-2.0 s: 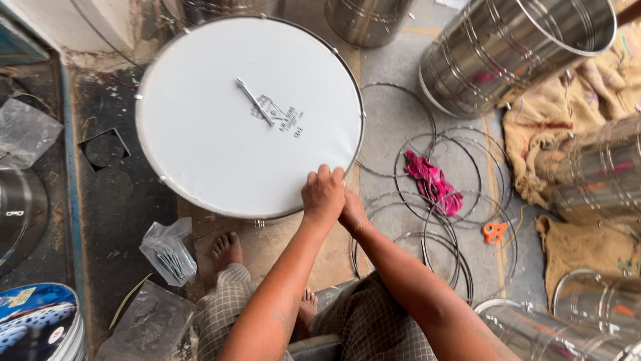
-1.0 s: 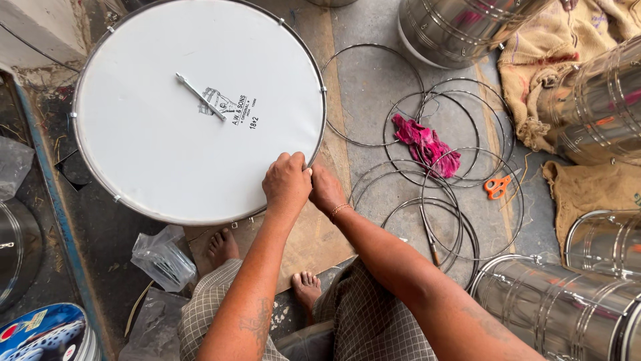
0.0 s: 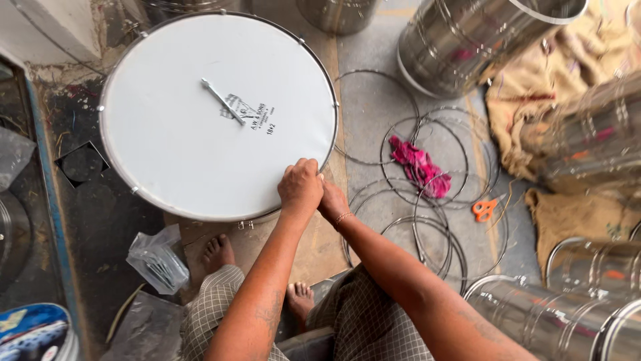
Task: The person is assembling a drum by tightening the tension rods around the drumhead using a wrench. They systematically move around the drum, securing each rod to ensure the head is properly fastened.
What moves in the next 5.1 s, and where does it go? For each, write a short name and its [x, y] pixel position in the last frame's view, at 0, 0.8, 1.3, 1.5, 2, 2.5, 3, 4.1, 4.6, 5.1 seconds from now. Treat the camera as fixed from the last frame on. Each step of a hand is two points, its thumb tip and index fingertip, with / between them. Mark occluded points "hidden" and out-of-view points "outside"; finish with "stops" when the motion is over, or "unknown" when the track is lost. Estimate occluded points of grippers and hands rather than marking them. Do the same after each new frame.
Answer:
steel drum with white printed head: [218, 117] [232, 120] [232, 120] [232, 120] [232, 120] [232, 120] [232, 120] [232, 120] [232, 120] [224, 128]
hooked metal tension rod: [222, 102] [222, 102] [244, 133] [265, 153] [253, 152] [242, 154] [243, 156] [259, 160] [258, 162] [312, 165]
left hand: [320, 177]/[314, 177] [253, 155]/[248, 150] [247, 159]/[233, 137] [283, 171]/[276, 168] [266, 155]/[265, 158] [259, 154]/[257, 158] [258, 155]/[257, 159] [274, 164]/[271, 168] [274, 163]/[270, 168] [128, 143]/[104, 143]
right hand: [315, 181]/[315, 187] [324, 155]/[327, 149] [259, 129]/[258, 121] [260, 141]/[255, 133] [283, 185]/[277, 160] [291, 186]/[277, 165] [290, 185]/[276, 168] [273, 193]/[275, 168] [269, 192]/[273, 164] [304, 186]/[308, 180]

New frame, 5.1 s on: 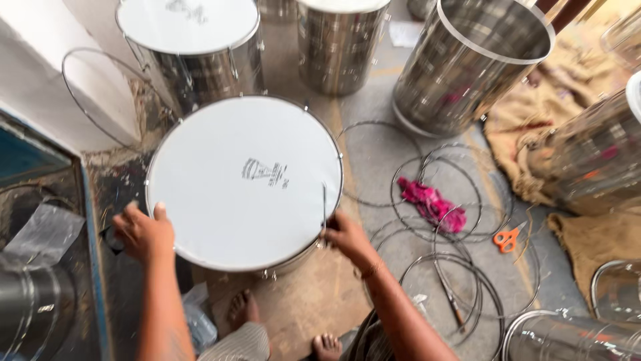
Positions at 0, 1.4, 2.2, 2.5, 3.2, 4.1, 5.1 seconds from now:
steel drum with white printed head: [244, 185] [252, 169] [248, 170] [250, 170] [251, 170] [247, 170] [246, 171]
hooked metal tension rod: [324, 213] [349, 246] [340, 249] [341, 250] [340, 224] [338, 222] hidden
left hand: [163, 207]/[144, 209] [327, 230]/[322, 224] [326, 233]/[320, 224] [327, 234]/[320, 223] [328, 233]/[320, 223] [334, 214]/[332, 210] [338, 216]/[334, 215]
right hand: [319, 233]/[322, 227] [352, 248]/[349, 248] [336, 251]/[343, 249] [338, 252]/[343, 250] [337, 224]/[340, 218] [338, 227]/[343, 220] [336, 225]/[334, 219]

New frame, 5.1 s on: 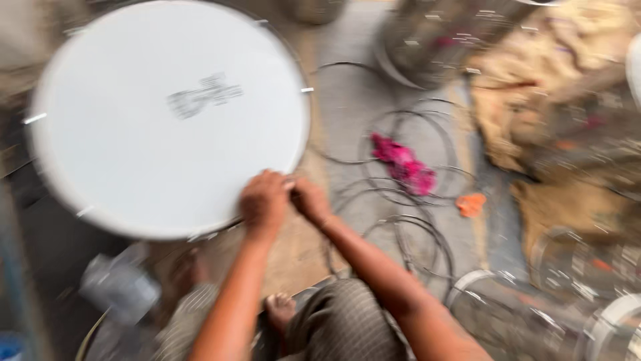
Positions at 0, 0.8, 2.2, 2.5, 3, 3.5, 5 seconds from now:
steel drum with white printed head: [170, 120] [204, 118] [204, 123] [201, 129] [203, 162] [198, 184] [215, 148]
small steel wrench: hidden hidden [302, 336] [309, 321] [325, 288] [319, 274] [269, 255]
left hand: [287, 183]/[283, 182] [287, 185]/[284, 182] [283, 173]/[284, 168] [276, 174]/[279, 171] [233, 221]/[237, 216] [306, 286]/[307, 292] [284, 235]/[267, 231]
right hand: [289, 190]/[287, 184] [283, 192]/[289, 189] outside/[297, 357] [304, 354]/[302, 349] [351, 280]/[348, 269] [332, 282]/[325, 263] [261, 252]/[263, 250]

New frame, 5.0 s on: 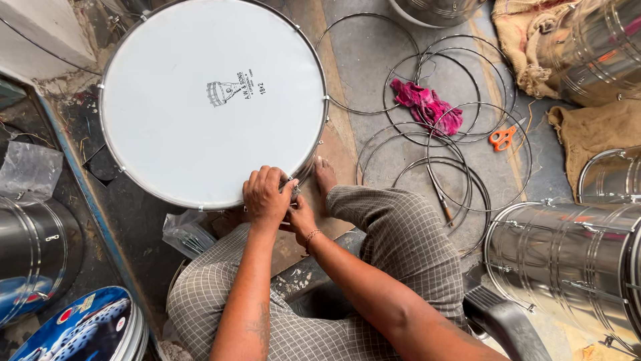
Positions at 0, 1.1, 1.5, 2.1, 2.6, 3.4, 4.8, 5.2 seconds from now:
steel drum with white printed head: [213, 103] [204, 106] [203, 107] [202, 109] [202, 107] [223, 124] [209, 115] [210, 120]
small steel wrench: [291, 208] [290, 214] [302, 195] [304, 202] [312, 189] hidden [283, 214] [324, 179]
left hand: [296, 182]/[280, 179] [296, 182]/[279, 179] [296, 182]/[280, 180] [298, 179]/[282, 177] [299, 177]/[283, 176] [176, 191]/[176, 198] [284, 201]/[268, 196] [284, 202]/[267, 197]
right hand: [284, 206]/[286, 204] [283, 208]/[287, 205] [302, 197]/[303, 189] [301, 214]/[304, 183] [312, 190]/[309, 184] [309, 159]/[312, 163] [272, 216]/[273, 208] [326, 181]/[329, 180]

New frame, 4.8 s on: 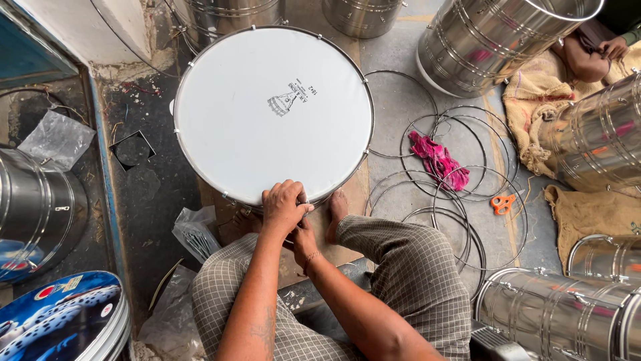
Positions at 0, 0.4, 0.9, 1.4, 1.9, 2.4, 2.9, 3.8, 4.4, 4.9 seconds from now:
steel drum with white printed head: [273, 117] [272, 122] [273, 118] [273, 118] [272, 115] [274, 116] [275, 114] [270, 115] [282, 134] [291, 131]
small steel wrench: [299, 225] [342, 201] [297, 226] [321, 212] [305, 230] [313, 219] [306, 231] [337, 200] [347, 186] [361, 197]
left hand: [313, 209]/[300, 200] [313, 209]/[299, 202] [312, 207]/[299, 199] [313, 209]/[298, 201] [313, 206]/[300, 197] [313, 206]/[299, 199] [314, 205]/[301, 198] [313, 196]/[288, 157] [214, 184]/[214, 193] [293, 207]/[283, 209]
right hand: [290, 223]/[291, 217] [344, 203]/[346, 203] [292, 231]/[295, 229] [321, 210]/[321, 202] [301, 238]/[304, 234] [314, 216]/[319, 213] [305, 237]/[307, 234] [342, 200]/[344, 202] [338, 189]/[337, 190] [362, 197]/[359, 191]

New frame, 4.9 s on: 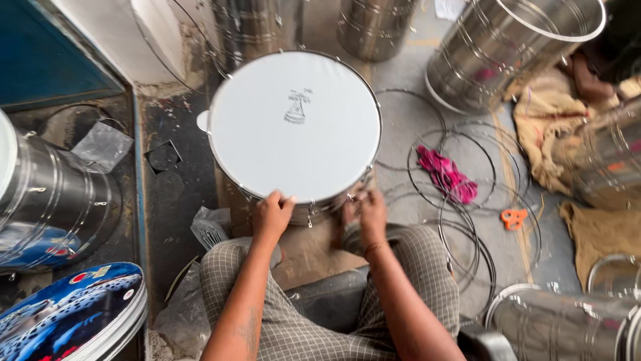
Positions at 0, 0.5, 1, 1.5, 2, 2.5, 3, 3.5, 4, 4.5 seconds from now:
steel drum with white printed head: [294, 131] [286, 126] [287, 123] [284, 122] [284, 121] [287, 121] [285, 119] [286, 118] [286, 124] [287, 123]
small steel wrench: [361, 196] [303, 233] [337, 206] [303, 232] [341, 209] [310, 223] [305, 225] [310, 225] [331, 225] [324, 227]
left hand: [296, 202]/[288, 204] [317, 209]/[302, 198] stops
right hand: [361, 196]/[358, 190] [299, 235]/[299, 231] [339, 215]/[338, 209] [297, 230]/[300, 225] [342, 218]/[346, 212] [302, 223]/[305, 218] [298, 222]/[295, 218] [306, 228]/[304, 224] [330, 215]/[332, 208] [324, 218]/[324, 218]

